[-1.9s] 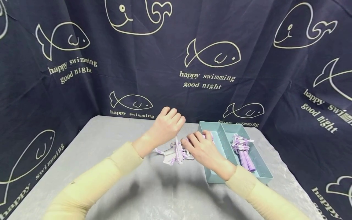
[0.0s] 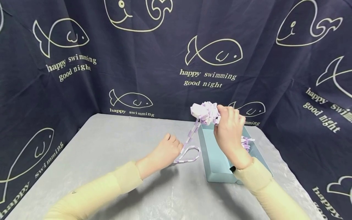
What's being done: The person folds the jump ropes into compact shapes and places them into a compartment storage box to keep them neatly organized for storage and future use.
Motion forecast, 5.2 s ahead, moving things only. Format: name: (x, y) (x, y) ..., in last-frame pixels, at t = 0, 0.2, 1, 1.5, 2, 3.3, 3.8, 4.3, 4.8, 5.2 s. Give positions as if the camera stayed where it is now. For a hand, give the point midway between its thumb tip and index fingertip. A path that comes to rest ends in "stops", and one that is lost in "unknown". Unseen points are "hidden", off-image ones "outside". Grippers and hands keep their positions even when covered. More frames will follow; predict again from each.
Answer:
purple and white jump rope: (211, 114) (209, 114) (199, 125) (188, 142) (187, 154) (193, 144) (195, 135) (197, 128) (198, 124) (195, 127)
left hand: (181, 149) (184, 156) (188, 144) (183, 126) (175, 114) (165, 122) (167, 133) (169, 139) (181, 149) (184, 149)
right hand: (224, 115) (223, 112) (211, 120) (198, 133) (196, 142) (202, 137) (204, 128) (209, 124) (210, 119) (207, 123)

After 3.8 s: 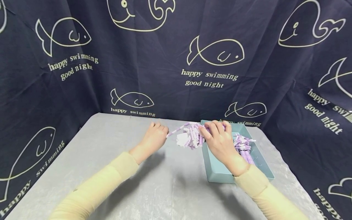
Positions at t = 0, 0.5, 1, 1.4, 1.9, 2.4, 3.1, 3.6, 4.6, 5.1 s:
purple and white jump rope: (196, 136) (199, 129) (199, 124) (197, 128) (193, 138) (187, 152) (192, 154) (194, 157) (208, 133) (208, 126)
left hand: (169, 133) (171, 139) (182, 149) (186, 149) (190, 137) (180, 122) (170, 114) (168, 117) (170, 131) (181, 143)
right hand: (206, 128) (211, 124) (212, 119) (209, 123) (200, 131) (195, 143) (199, 144) (201, 144) (216, 126) (218, 120)

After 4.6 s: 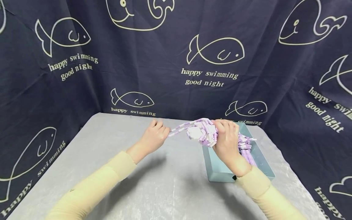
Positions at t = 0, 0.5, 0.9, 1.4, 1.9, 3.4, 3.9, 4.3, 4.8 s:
purple and white jump rope: (208, 133) (208, 125) (211, 119) (206, 124) (197, 134) (194, 153) (196, 156) (197, 158) (196, 159)
left hand: (170, 130) (181, 142) (183, 147) (187, 157) (197, 148) (193, 145) (192, 148) stops
right hand: (216, 125) (218, 119) (224, 115) (218, 118) (206, 129) (202, 141) (204, 143) stops

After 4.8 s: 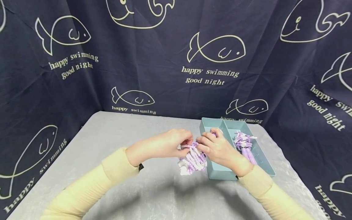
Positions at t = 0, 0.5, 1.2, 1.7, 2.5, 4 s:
purple and white jump rope: (196, 158) (195, 152) (192, 161) (192, 155) (202, 137) (220, 141)
left hand: (190, 147) (192, 139) (185, 154) (182, 148) (184, 129) (152, 145)
right hand: (205, 143) (203, 141) (200, 150) (201, 147) (213, 137) (225, 145)

